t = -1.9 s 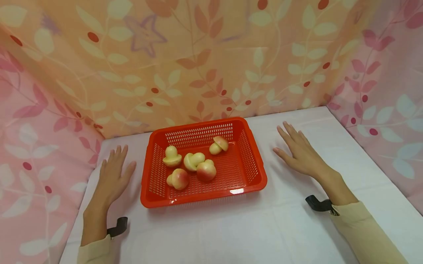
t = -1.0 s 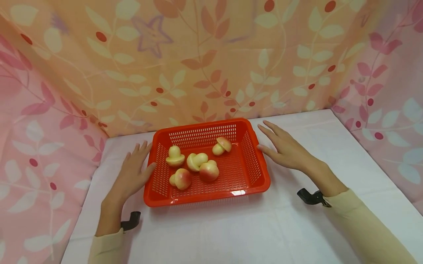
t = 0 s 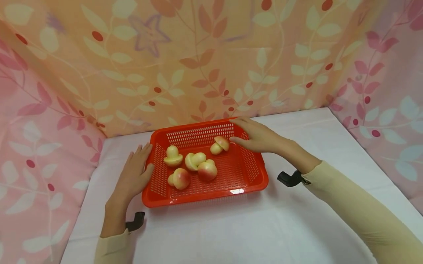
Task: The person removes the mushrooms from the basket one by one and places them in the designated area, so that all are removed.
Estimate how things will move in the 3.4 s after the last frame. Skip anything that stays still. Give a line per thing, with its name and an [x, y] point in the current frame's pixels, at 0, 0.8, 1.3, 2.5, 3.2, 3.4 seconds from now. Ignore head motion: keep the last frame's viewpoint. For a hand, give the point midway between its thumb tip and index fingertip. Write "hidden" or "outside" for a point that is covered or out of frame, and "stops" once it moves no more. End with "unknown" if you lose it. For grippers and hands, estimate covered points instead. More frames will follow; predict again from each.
red-capped toy mushroom: [220, 145] [220, 145] [216, 145] [210, 149] [204, 148] [203, 148]
right hand: [230, 131] [215, 135] [217, 143] [207, 147] [205, 149] [202, 149]

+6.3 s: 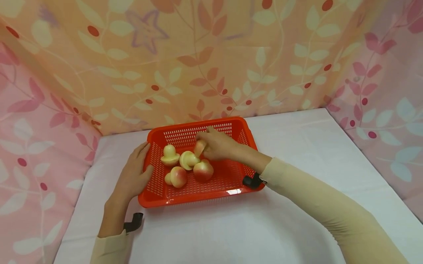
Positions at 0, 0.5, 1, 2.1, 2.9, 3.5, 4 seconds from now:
red-capped toy mushroom: [200, 148] [203, 149] [208, 149] [215, 147] [226, 144] [242, 137] [251, 137]
right hand: [199, 147] [202, 148] [206, 148] [213, 147] [223, 144] [241, 137] [250, 137]

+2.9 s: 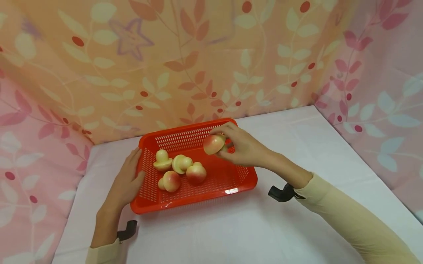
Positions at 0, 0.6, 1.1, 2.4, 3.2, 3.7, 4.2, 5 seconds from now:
red-capped toy mushroom: [215, 144] [230, 137] [239, 136] [256, 134] [260, 140] [260, 145] stops
right hand: [213, 145] [229, 137] [239, 136] [256, 134] [260, 139] [261, 142] stops

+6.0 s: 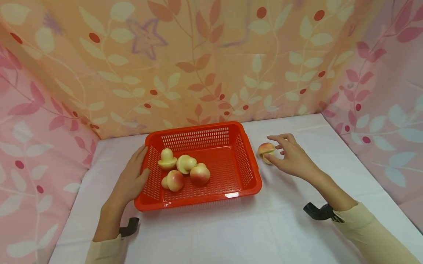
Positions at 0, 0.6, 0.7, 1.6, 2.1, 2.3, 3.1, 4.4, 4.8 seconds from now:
right hand: [267, 147] [257, 145] [255, 145] [228, 158] [214, 164] [208, 164] [196, 173] [195, 174] [194, 175]

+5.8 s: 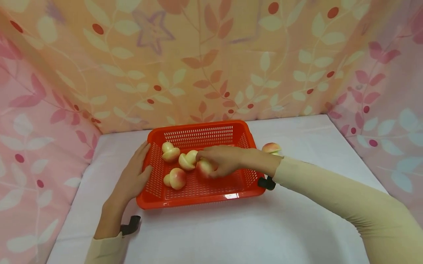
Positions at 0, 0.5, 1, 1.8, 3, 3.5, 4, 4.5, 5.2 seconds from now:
red-capped toy mushroom: [206, 167] [211, 161] [218, 155] [230, 152] [253, 144] [267, 142] [281, 143] [296, 144] [297, 147]
right hand: [201, 169] [207, 162] [215, 156] [227, 153] [253, 143] [267, 141] [283, 140] [298, 141] [300, 142]

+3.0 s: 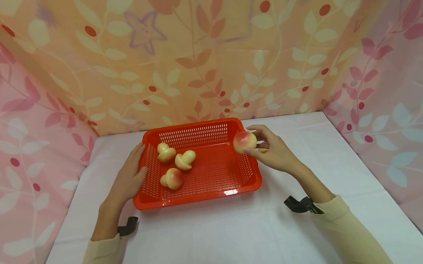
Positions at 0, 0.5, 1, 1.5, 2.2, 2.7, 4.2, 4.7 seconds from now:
red-capped toy mushroom: [245, 142] [260, 140] [274, 141] [290, 142] [291, 145] [294, 147] [288, 151] [287, 151]
right hand: [245, 141] [260, 139] [276, 138] [292, 139] [294, 140] [297, 142] [290, 146] [290, 146]

